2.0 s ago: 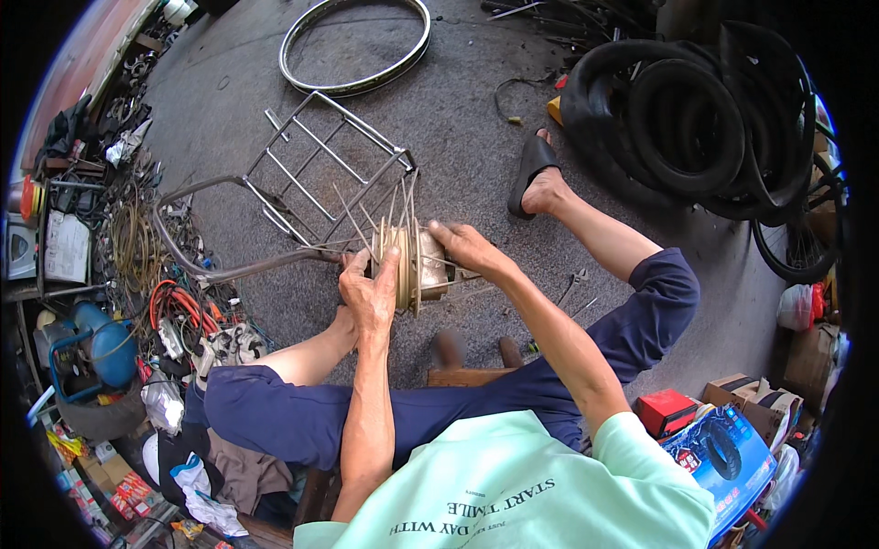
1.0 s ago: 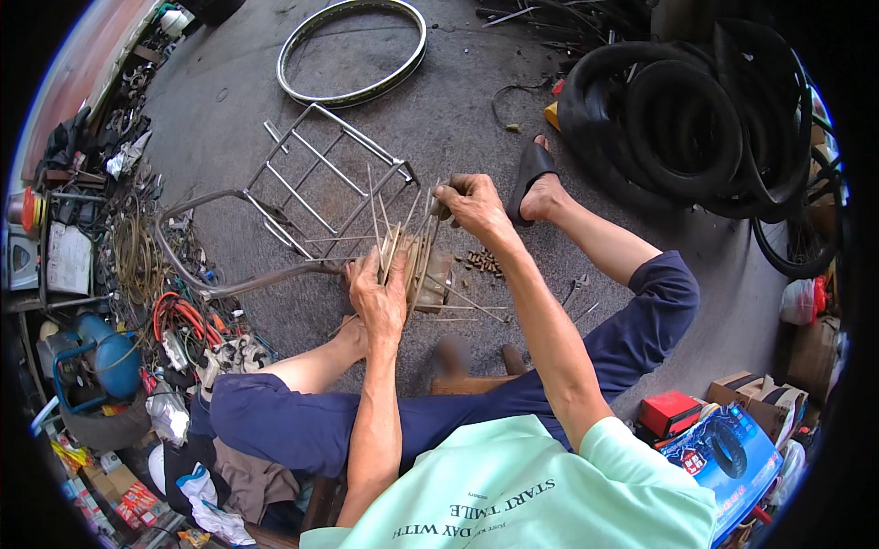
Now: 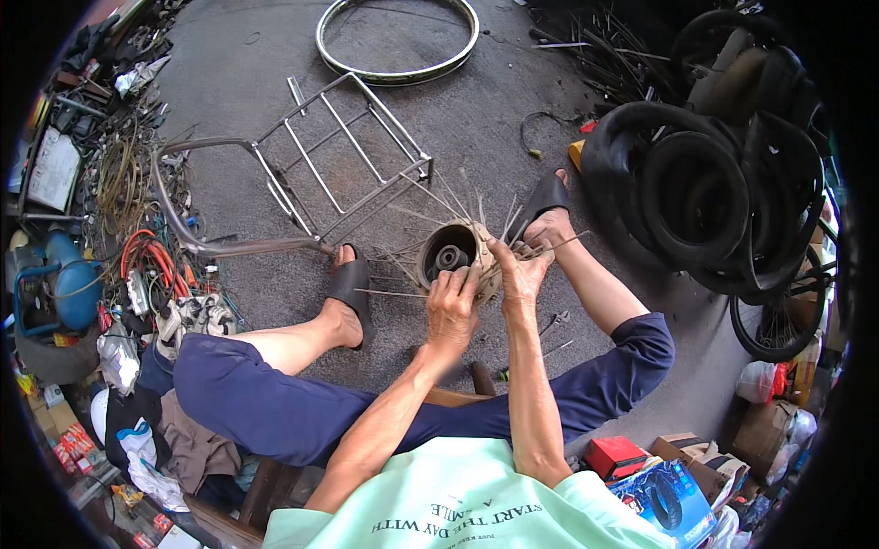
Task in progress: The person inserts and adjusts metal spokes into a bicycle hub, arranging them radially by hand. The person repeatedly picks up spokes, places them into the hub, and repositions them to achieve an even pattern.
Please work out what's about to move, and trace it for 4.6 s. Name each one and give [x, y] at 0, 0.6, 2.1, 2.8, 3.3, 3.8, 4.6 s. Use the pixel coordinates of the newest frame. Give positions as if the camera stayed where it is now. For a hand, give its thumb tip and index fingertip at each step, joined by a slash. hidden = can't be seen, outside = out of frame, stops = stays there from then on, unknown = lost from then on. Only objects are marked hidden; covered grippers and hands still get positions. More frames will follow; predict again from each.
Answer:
metal wheel hub with loose spokes: [457, 257] [459, 261] [495, 318] [446, 312] [436, 303] [436, 314] [435, 326]
left hand: [469, 295]/[477, 264] [410, 296]/[414, 302] [490, 364]/[458, 315] [422, 330]/[413, 316] [408, 335]/[421, 313] [414, 335]/[434, 319] [382, 308]/[392, 309]
right hand: [491, 240]/[540, 236] [472, 246]/[552, 246] [554, 296]/[541, 294] [497, 299]/[504, 292] [456, 299]/[518, 266] [431, 341]/[498, 284] [448, 342]/[504, 287]

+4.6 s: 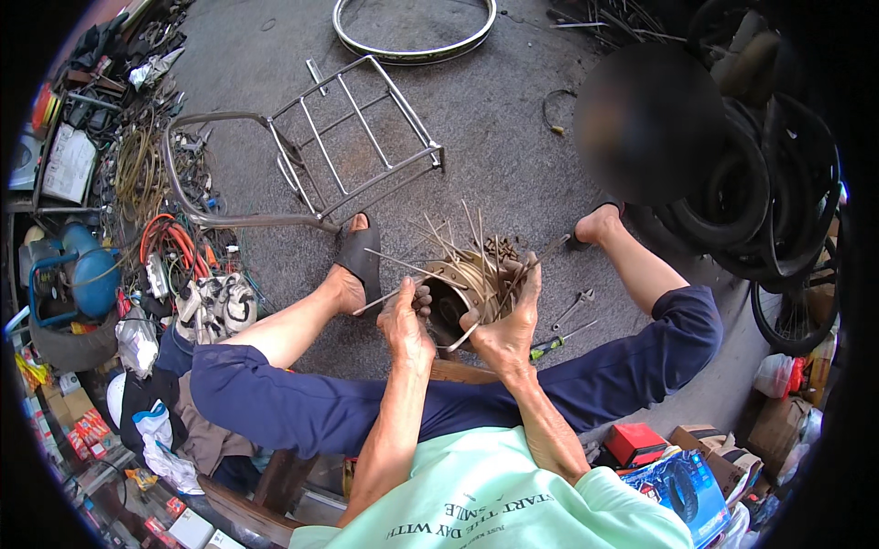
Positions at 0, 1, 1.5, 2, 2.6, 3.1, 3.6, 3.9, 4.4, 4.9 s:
metal wheel hub with loose spokes: [460, 295] [448, 308] [456, 303] [479, 302] [497, 296] [511, 303] [494, 288] [474, 275] [472, 267] [469, 257]
left hand: [405, 277]/[415, 279] [391, 248]/[388, 255] [437, 248]/[430, 240] [417, 260]/[412, 244] [421, 260]/[416, 259] [466, 257]/[466, 270] [448, 260]/[455, 258] [424, 262]/[434, 259] [404, 271]/[384, 266] [426, 231]/[423, 235]
right hand: [473, 310]/[530, 254] [477, 308]/[507, 253] [510, 289]/[521, 251] [544, 276]/[544, 251] [561, 261]/[550, 242] [568, 259]/[554, 242] [540, 228]/[525, 215] [501, 198]/[490, 195] [487, 196]/[484, 206] [514, 210]/[491, 214]

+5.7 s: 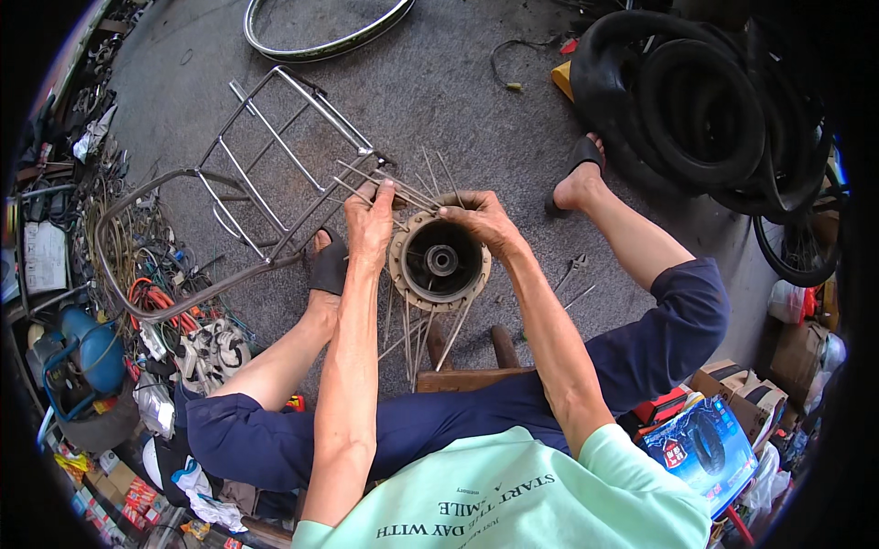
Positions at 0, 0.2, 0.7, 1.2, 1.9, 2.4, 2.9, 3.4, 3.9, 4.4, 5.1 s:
left hand: [393, 183]/[400, 190] [397, 195]/[399, 204] [399, 203]/[404, 202] [382, 258]/[380, 262] [403, 292]/[393, 294] [400, 295]/[393, 293] [386, 285]/[390, 275] [378, 285]/[382, 275] [384, 294]/[383, 285] [374, 271]/[380, 253] [344, 301]/[354, 294]
right hand: [440, 212]/[436, 204] [443, 198]/[437, 200] [454, 195]/[445, 203] [492, 221]/[485, 220] [499, 225]/[502, 225] [475, 319]/[470, 314] [482, 252]/[494, 259] [485, 263]/[486, 254] [480, 285]/[479, 277] [477, 304]/[462, 287] [464, 251]/[495, 226]

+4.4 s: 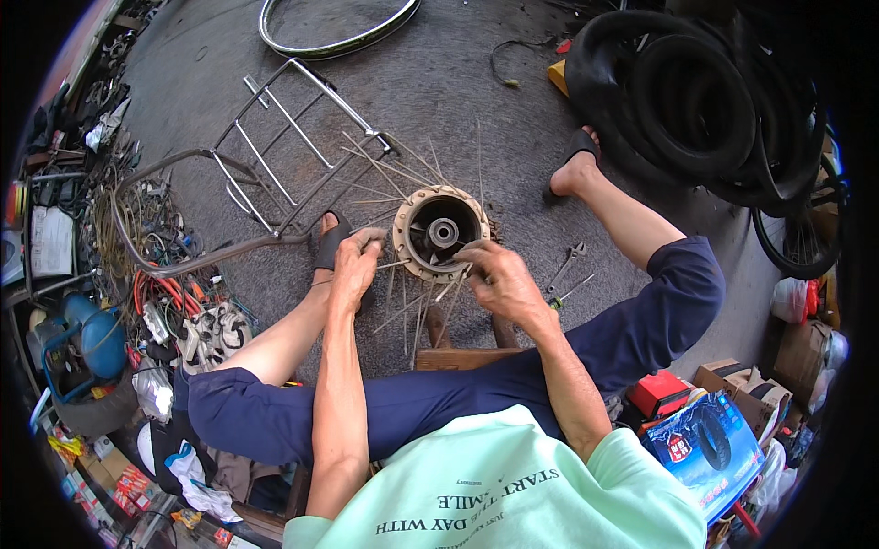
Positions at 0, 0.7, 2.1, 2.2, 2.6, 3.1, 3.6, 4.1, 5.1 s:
single thin metal spoke: hidden hidden [390, 234] [385, 234] [326, 235] [367, 247] [364, 226] [354, 207] [377, 228]
left hand: [376, 250]/[382, 234] [346, 266]/[356, 261] [362, 228]/[351, 234] [346, 230]/[340, 234] [299, 235]/[309, 234] [345, 233]/[351, 232] [362, 230]/[364, 217] [358, 210]/[361, 202] [331, 214]/[339, 211]
right hand: [475, 277]/[460, 261] [463, 232]/[493, 210] [457, 239]/[488, 221] [455, 240]/[483, 222] [460, 237]/[477, 229] stops

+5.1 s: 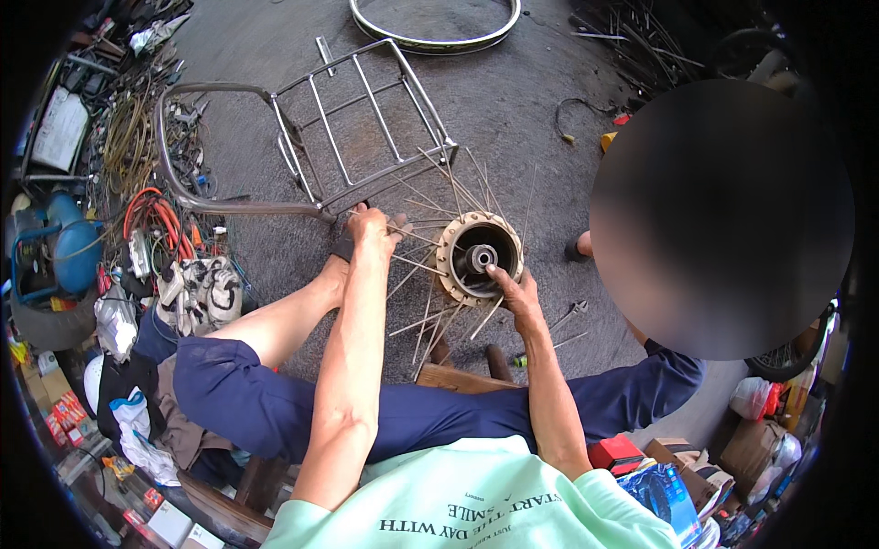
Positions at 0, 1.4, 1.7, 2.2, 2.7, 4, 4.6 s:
metal wheel hub with loose spokes: [479, 258] [479, 263] [498, 272] [502, 280] [500, 276] [496, 286] [499, 288]
single thin metal spoke: [405, 233] [399, 238] [420, 230] [425, 221] [455, 217] [415, 208] [392, 222]
left hand: [366, 204]/[372, 204] [396, 226]/[399, 231] [420, 220]/[418, 224] [415, 210]/[421, 215] [460, 206]/[462, 207] [426, 207]/[426, 207] [400, 218]/[399, 216]
right hand: [491, 268]/[497, 261] [496, 267]/[501, 244] [515, 279]/[515, 262] [524, 285]/[519, 270] [523, 283]/[518, 268] [523, 306]/[526, 275] [526, 306]/[525, 275]

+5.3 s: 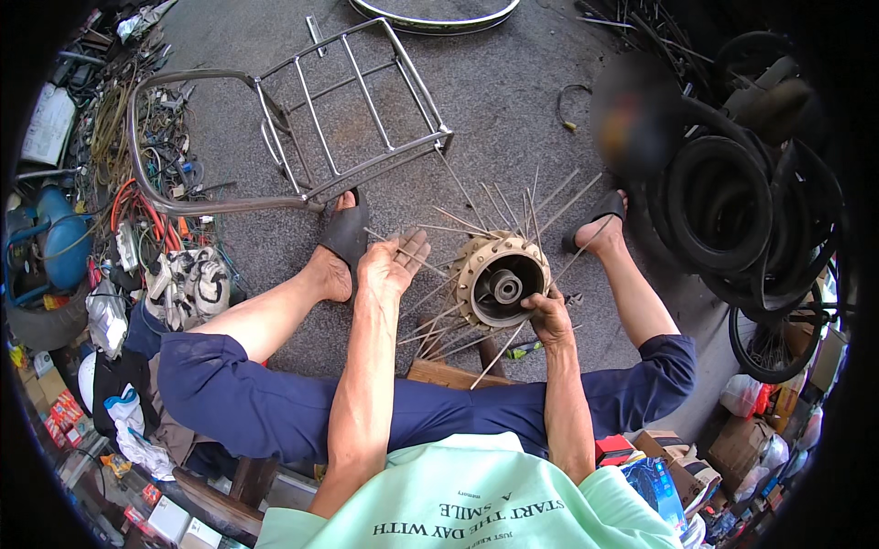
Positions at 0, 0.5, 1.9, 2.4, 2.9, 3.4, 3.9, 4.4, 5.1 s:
single thin metal spoke: [407, 254] [424, 244] [429, 241] [419, 271] [397, 250] [408, 259] [413, 256] [401, 262] [411, 245]
left hand: [394, 235]/[399, 232] [419, 228]/[420, 231] [430, 224]/[429, 231] [425, 262]/[422, 273] [402, 247]/[407, 250] [408, 245]/[412, 246] [401, 236]/[416, 236] [391, 246]/[400, 244] [401, 233]/[406, 234]

